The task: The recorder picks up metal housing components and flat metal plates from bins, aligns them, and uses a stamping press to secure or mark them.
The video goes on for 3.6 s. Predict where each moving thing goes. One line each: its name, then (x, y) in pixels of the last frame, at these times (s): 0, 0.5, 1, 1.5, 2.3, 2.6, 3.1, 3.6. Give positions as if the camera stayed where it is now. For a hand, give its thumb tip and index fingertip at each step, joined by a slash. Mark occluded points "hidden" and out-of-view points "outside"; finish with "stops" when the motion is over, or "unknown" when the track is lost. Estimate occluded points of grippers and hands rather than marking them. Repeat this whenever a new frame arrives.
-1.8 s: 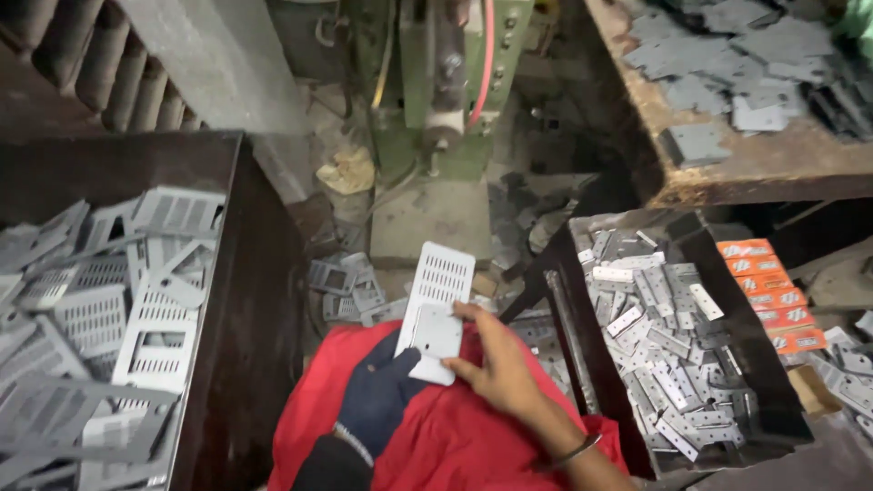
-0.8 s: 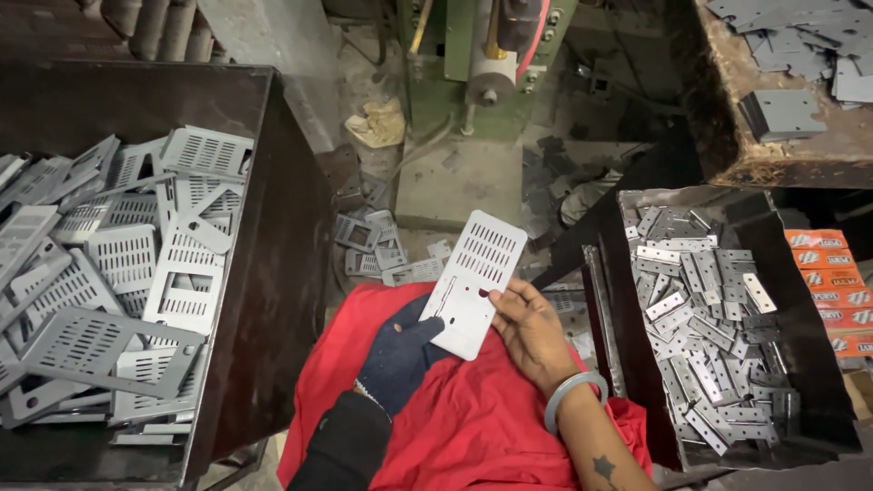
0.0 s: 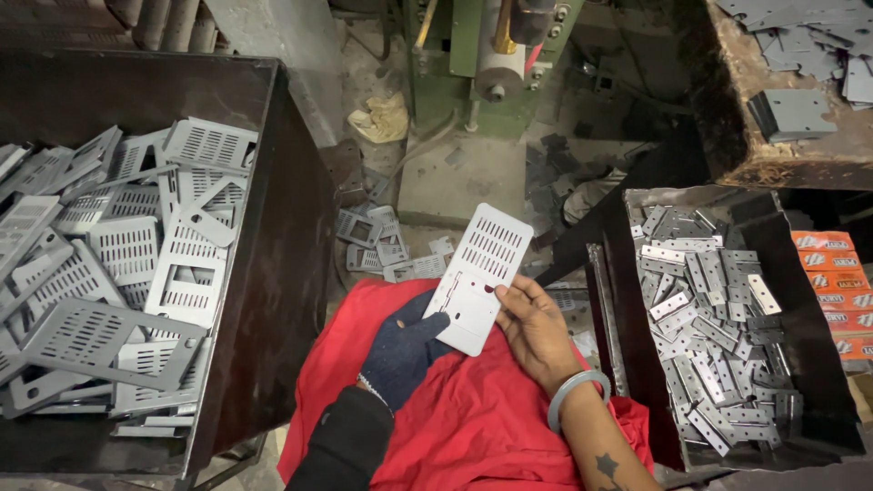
slotted grey metal housing: (479, 278) (479, 281) (499, 265) (623, 43) outside outside outside outside
small flat grey metal plate: (473, 297) (473, 300) (494, 284) (614, 73) outside outside outside outside
left hand: (442, 317)/(456, 291) (444, 320)/(455, 293) (462, 302)/(477, 275) (563, 118)/(593, 72) (517, 20)/outside (525, 15)/outside (526, 5)/outside (530, 1)/outside
right hand: (505, 289)/(499, 275) (506, 291)/(500, 277) (530, 272)/(523, 259) (687, 42)/(653, 22) outside outside outside outside

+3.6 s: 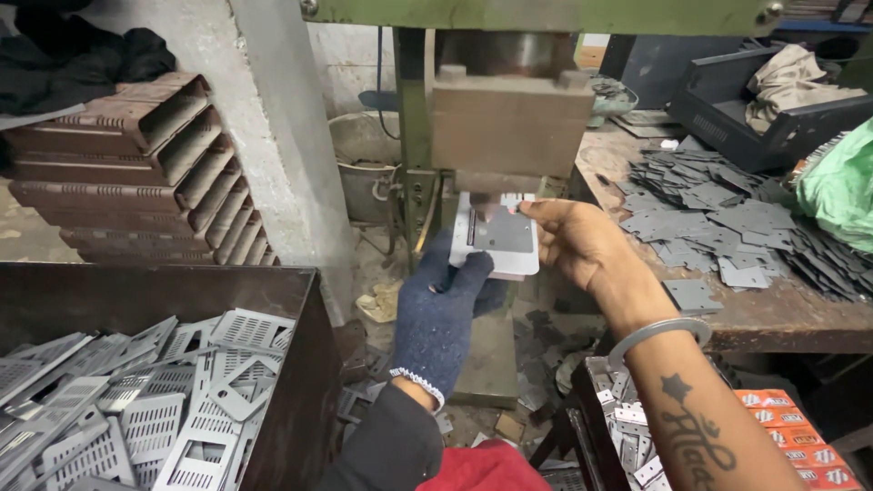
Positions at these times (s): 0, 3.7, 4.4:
slotted grey metal housing: hidden (357, 425) outside
left hand: (482, 262)/(474, 233) outside/(327, 454) outside

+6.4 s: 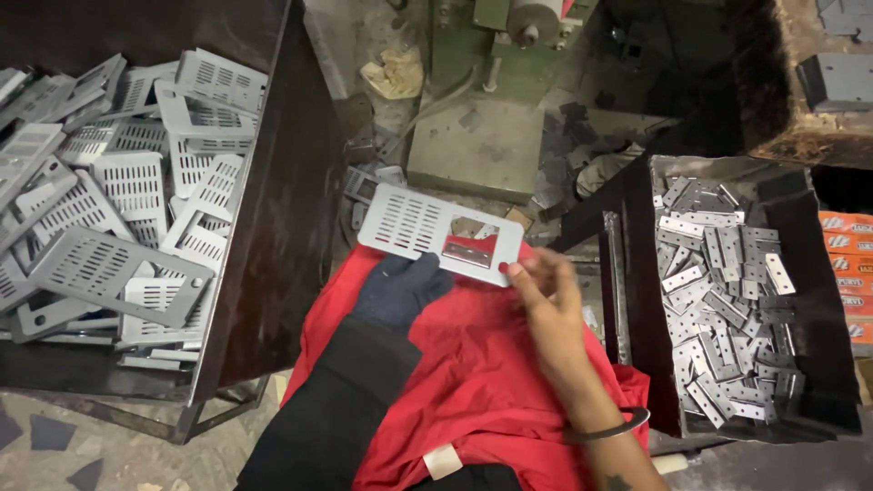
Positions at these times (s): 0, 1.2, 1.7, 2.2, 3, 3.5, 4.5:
slotted grey metal housing: (441, 235) (443, 243) (411, 217) (415, 81) outside outside outside
small shiny metal hinge: (468, 251) (472, 262) (443, 237) (456, 109) outside outside outside
left hand: (433, 263)/(434, 242) (430, 272)/(434, 252) (379, 255)/(385, 233) (368, 127)/(371, 75) outside outside outside
right hand: (515, 271)/(530, 251) (510, 287)/(507, 279) (499, 264)/(485, 243) unknown

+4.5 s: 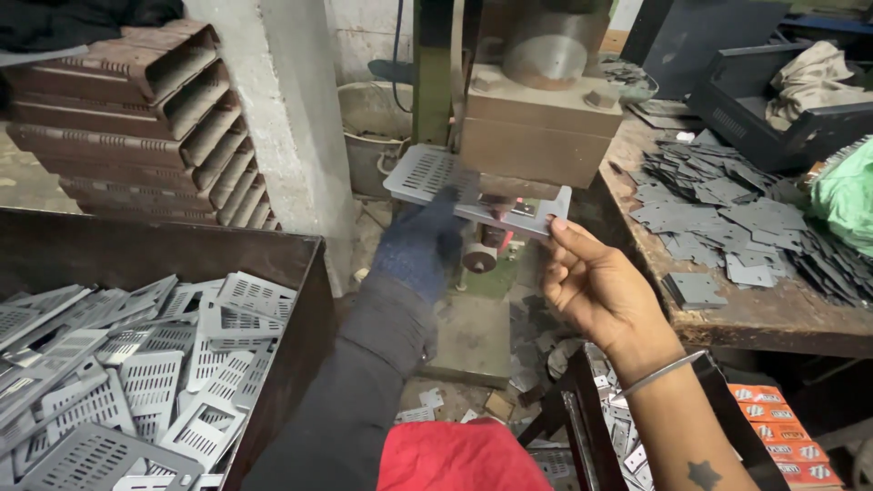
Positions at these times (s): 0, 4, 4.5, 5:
slotted grey metal housing: (477, 191) hidden hidden (479, 456)
small shiny metal hinge: (507, 206) hidden hidden (462, 470)
small flat grey metal plate: hidden (716, 295) (710, 296) (624, 316)
right hand: (561, 226)/(560, 225) (688, 323)/(751, 320) (688, 305)/(742, 302) (627, 340)/(670, 307)

